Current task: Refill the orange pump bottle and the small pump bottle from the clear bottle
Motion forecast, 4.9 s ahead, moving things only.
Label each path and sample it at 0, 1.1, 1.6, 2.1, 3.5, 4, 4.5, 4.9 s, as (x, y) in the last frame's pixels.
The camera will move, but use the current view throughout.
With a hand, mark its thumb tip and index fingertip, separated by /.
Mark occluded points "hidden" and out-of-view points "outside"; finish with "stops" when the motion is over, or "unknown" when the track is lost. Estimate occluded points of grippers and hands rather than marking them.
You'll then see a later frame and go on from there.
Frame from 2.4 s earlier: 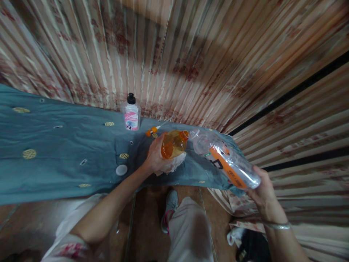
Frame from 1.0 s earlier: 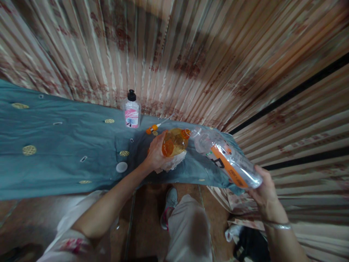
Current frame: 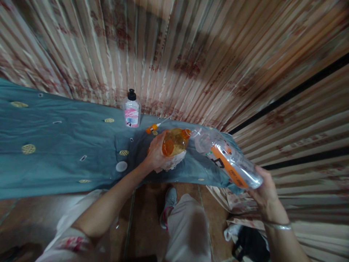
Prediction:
right hand: (250, 164)/(240, 163) (251, 166)/(243, 165) (251, 166)/(243, 166) (252, 167)/(244, 166) stops

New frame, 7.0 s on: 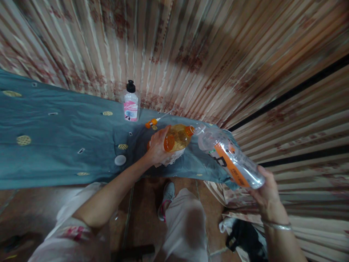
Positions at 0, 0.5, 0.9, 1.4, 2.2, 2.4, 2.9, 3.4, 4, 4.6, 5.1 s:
large clear bottle with orange label: (230, 156) (230, 156) (230, 156) (228, 155) (214, 157) (212, 159) (219, 159) (221, 153) (223, 146) (226, 148) (226, 148)
right hand: (253, 164)/(244, 163) (254, 165)/(245, 164) (253, 165)/(245, 164) (252, 167)/(246, 164) (236, 173)/(223, 168) (230, 180)/(221, 165) (239, 179)/(233, 165) (247, 167)/(240, 160) (256, 155)/(239, 150) (255, 162)/(245, 153) (256, 162)/(243, 154)

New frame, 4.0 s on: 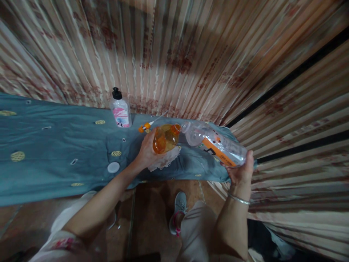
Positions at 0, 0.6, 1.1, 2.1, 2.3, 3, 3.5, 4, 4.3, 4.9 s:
large clear bottle with orange label: (216, 144) (219, 146) (219, 146) (219, 147) (220, 148) (222, 150) (224, 150) stops
left hand: (167, 152)/(158, 128) (167, 154)/(159, 129) (167, 154)/(159, 129) (169, 154)/(162, 130) (170, 154)/(162, 130) (171, 155)/(163, 131) (170, 156)/(164, 130) (170, 156)/(161, 129) (169, 156)/(161, 133) (170, 155)/(163, 134)
right hand: (249, 150)/(233, 146) (249, 158)/(239, 149) (249, 157)/(236, 150) (249, 159)/(236, 153) (253, 159)/(237, 152) (256, 160)/(241, 151) (257, 161)/(241, 154) (257, 161)/(242, 155) (257, 161)/(242, 153) (259, 162)/(244, 156)

